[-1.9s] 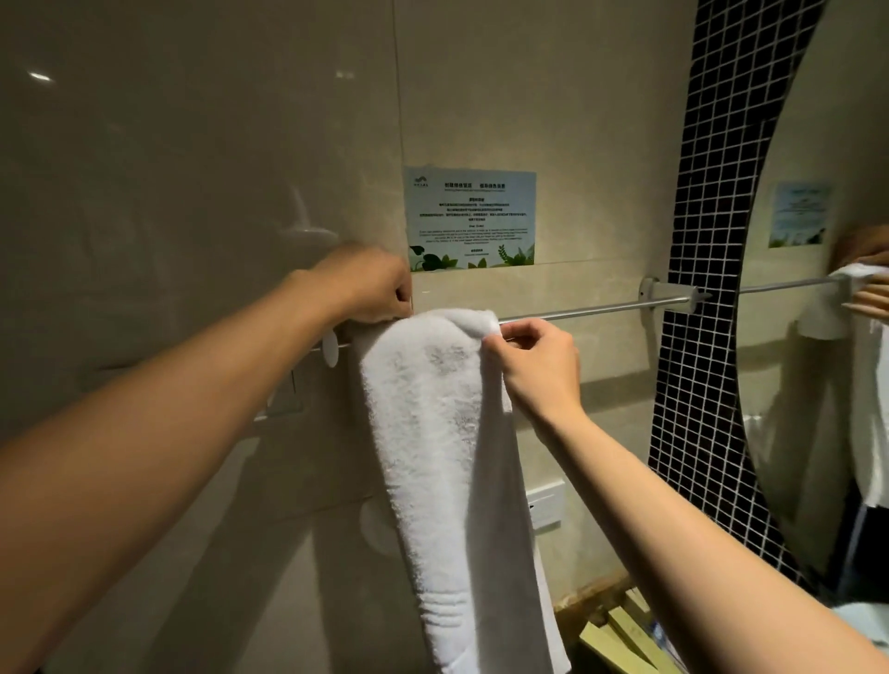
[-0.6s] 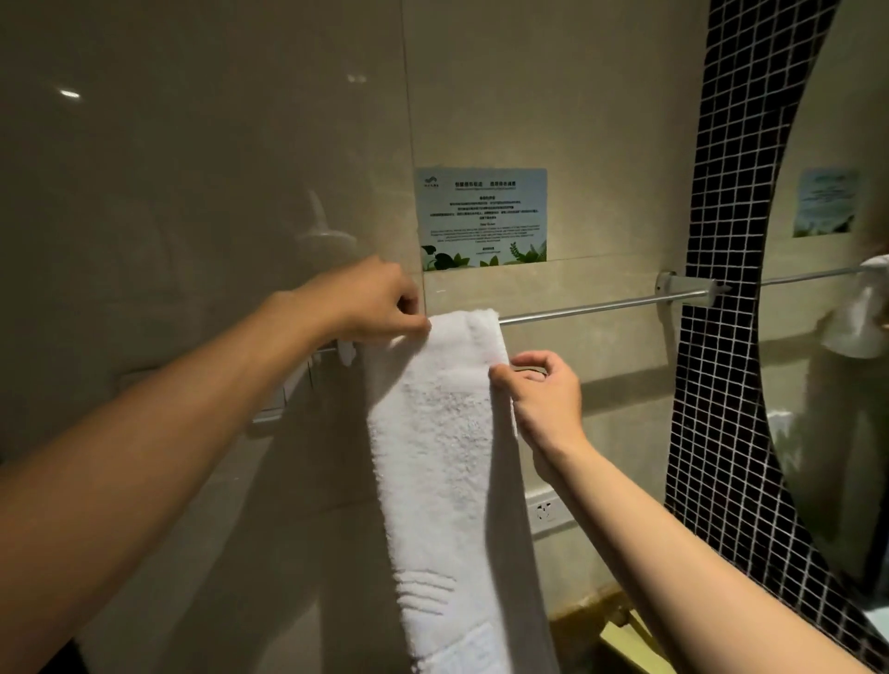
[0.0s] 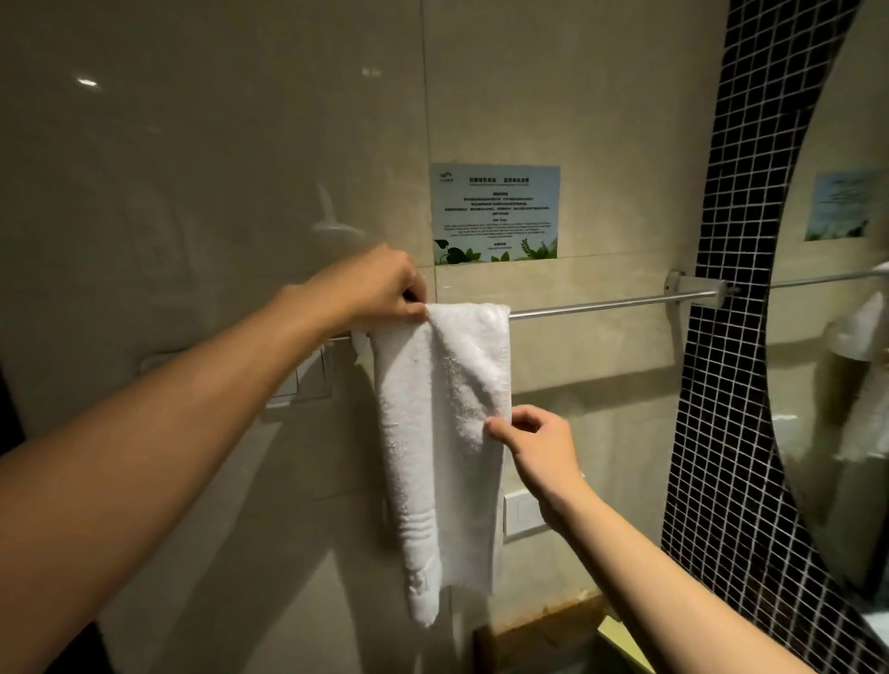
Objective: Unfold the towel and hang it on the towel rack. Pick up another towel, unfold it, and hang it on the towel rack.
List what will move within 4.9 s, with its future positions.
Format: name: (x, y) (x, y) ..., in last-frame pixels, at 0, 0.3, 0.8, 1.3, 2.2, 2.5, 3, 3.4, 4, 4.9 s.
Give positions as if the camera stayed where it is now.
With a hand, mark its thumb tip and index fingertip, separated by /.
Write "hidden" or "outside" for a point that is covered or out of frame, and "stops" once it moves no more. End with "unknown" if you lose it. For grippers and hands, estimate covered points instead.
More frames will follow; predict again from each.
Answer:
white embossed hand towel: (442, 452) (474, 475) (448, 441) (471, 463) (471, 457) (442, 465) (468, 432) (446, 445) (467, 481) (467, 481)
left hand: (426, 311)/(424, 312) (423, 277)/(422, 279) (426, 325)/(421, 319) (423, 291)/(430, 295) (418, 299)/(416, 303) (426, 309)/(409, 320) (419, 306)/(411, 310) (422, 326)/(417, 324) (599, 387)/(609, 349) outside
right hand: (487, 425)/(490, 433) (500, 367)/(495, 373) (498, 389)/(494, 394) (509, 343)/(505, 348) (504, 319)/(501, 322) (498, 359)/(494, 364) (505, 345)/(500, 353) (501, 385)/(500, 383) (591, 458)/(609, 423) unknown

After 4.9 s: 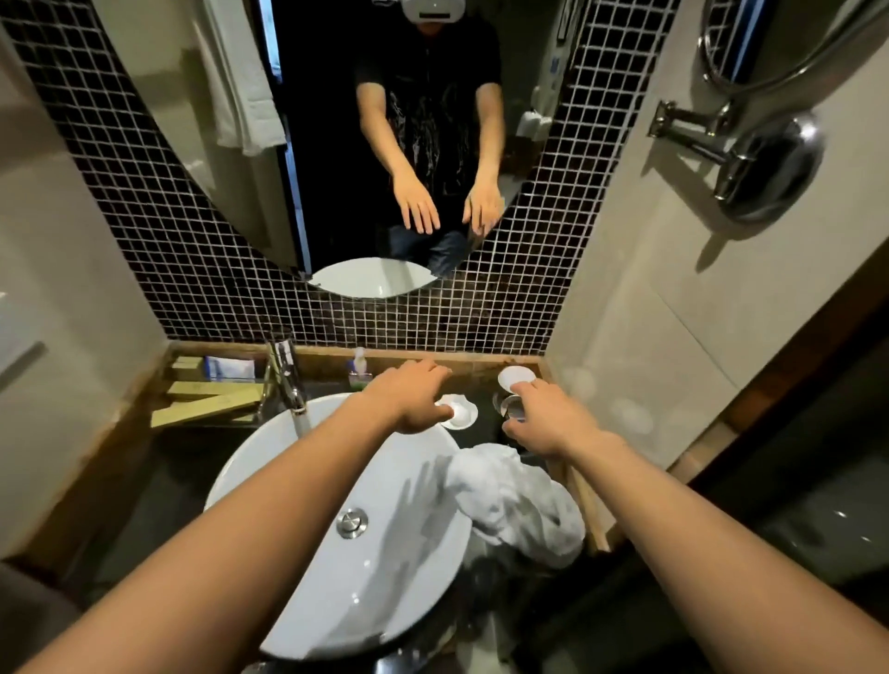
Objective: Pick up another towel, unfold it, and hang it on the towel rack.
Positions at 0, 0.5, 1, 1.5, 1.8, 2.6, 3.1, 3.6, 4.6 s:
white embossed hand towel: (515, 503) (507, 499) (488, 496) (490, 482) (490, 466) (444, 373) (437, 329) (410, 354) (199, 242)
left hand: (452, 405)/(449, 369) (467, 462)/(465, 437) (449, 455)/(456, 452) (440, 443)/(446, 455) (479, 405)/(477, 385) (448, 253)/(445, 267) (441, 240)/(444, 238) (414, 193)/(389, 198) outside
right hand: (505, 423)/(512, 397) (501, 468)/(505, 451) (498, 448)/(491, 431) (500, 426)/(498, 428) (485, 381)/(487, 386) (462, 259)/(465, 268) (465, 151)/(459, 164) (415, 215)/(421, 224) (374, 218)/(371, 214)

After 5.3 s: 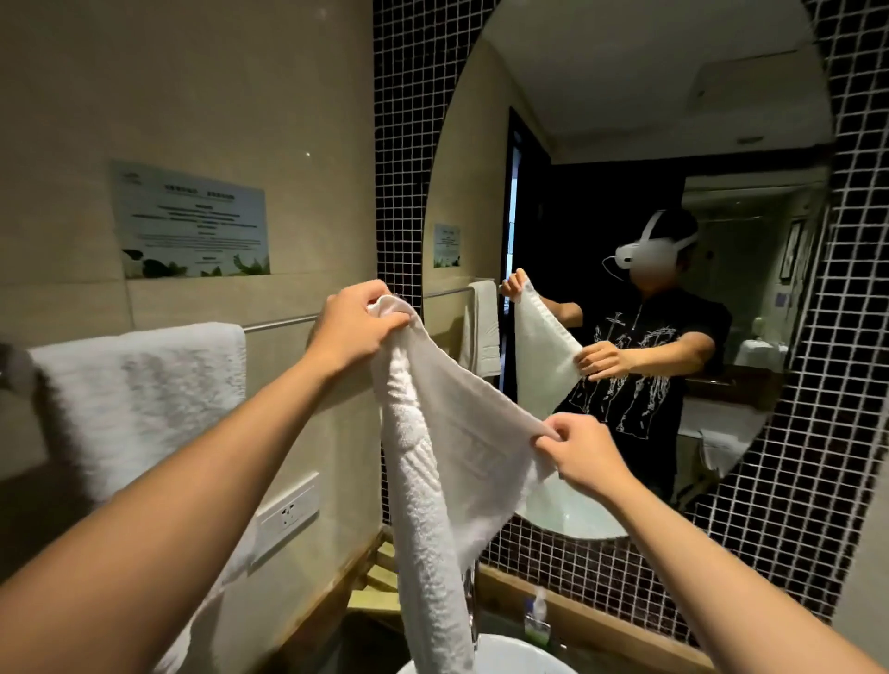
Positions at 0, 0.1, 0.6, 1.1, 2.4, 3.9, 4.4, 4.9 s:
white embossed hand towel: (444, 479) (456, 500) (495, 521) (509, 531) (512, 538) (506, 537) (508, 520) (463, 478)
left hand: (406, 312)/(390, 319) (390, 326)/(379, 335) (398, 367)/(375, 383) (454, 392)/(447, 399) (521, 420)/(530, 392) (524, 423)/(512, 423) (484, 399)/(475, 398) (431, 361)/(425, 361)
right hand: (539, 442)/(540, 453) (565, 418)/(561, 427) (611, 377)/(607, 397) (596, 389)/(610, 416) (540, 407)/(529, 400) (562, 416)/(552, 421) (566, 382)/(561, 382) (516, 342)/(514, 347)

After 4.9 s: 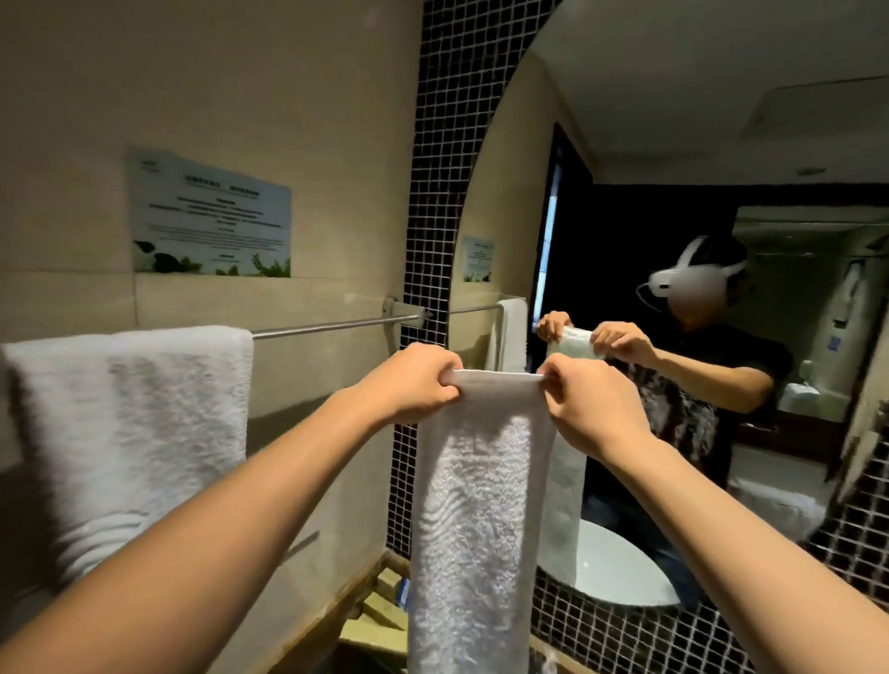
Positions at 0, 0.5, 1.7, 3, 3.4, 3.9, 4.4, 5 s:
white embossed hand towel: (476, 528) (377, 460) (333, 436) (329, 440) (336, 430) (339, 450) (348, 446) (365, 439)
left hand: (452, 388)/(446, 387) (338, 314)/(336, 317) (323, 322)/(312, 327) (316, 312)/(310, 315) (307, 301)/(311, 305) (325, 319)/(326, 317) (322, 317)/(320, 317) (296, 368)/(323, 334)
right hand: (550, 377)/(548, 381) (428, 303)/(420, 305) (337, 301)/(334, 297) (344, 331)/(335, 312) (349, 302)/(343, 292) (369, 395)/(371, 382) (367, 401)/(362, 401) (362, 341)/(382, 339)

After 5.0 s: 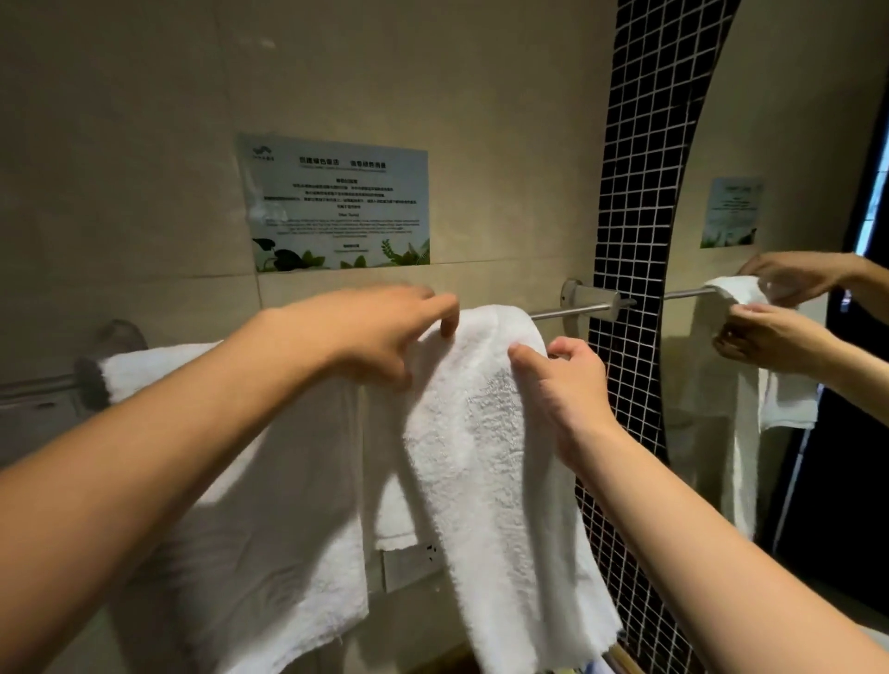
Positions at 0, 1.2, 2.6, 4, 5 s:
white embossed hand towel: (264, 514) (264, 514) (264, 514) (229, 526) (263, 498)
white embossed hand towel: (500, 486) (489, 471) (463, 466) (399, 510) (399, 510)
left hand: (412, 382)/(449, 338) (404, 317)/(418, 311) (367, 311)/(380, 317) (333, 331)/(348, 335) (353, 320)/(354, 321)
right hand: (510, 345)/(541, 342) (529, 396)/(524, 391) (522, 406)/(515, 403) (328, 382)/(337, 373) (359, 346)/(376, 291)

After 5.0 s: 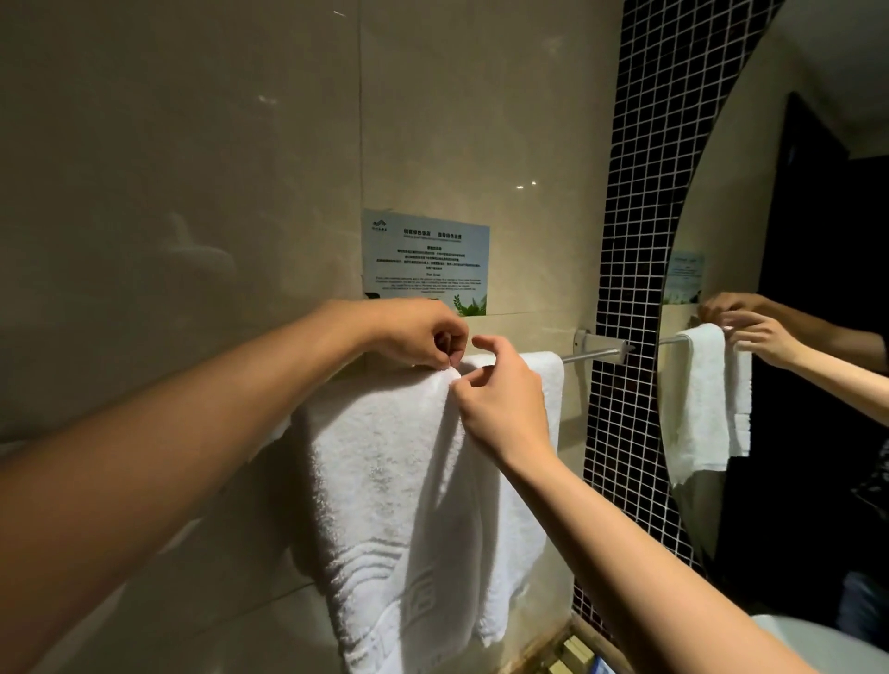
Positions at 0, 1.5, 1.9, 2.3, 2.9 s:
white embossed hand towel: (517, 514) (510, 471) (525, 464) (520, 480) (520, 503)
left hand: (449, 361)/(455, 362) (549, 352)/(561, 360) (557, 339)/(568, 347) (559, 357)/(569, 355) (536, 419)/(532, 366)
right hand: (466, 382)/(471, 337) (559, 393)/(551, 398) (571, 383)/(560, 388) (565, 391)/(562, 375) (549, 459)/(545, 417)

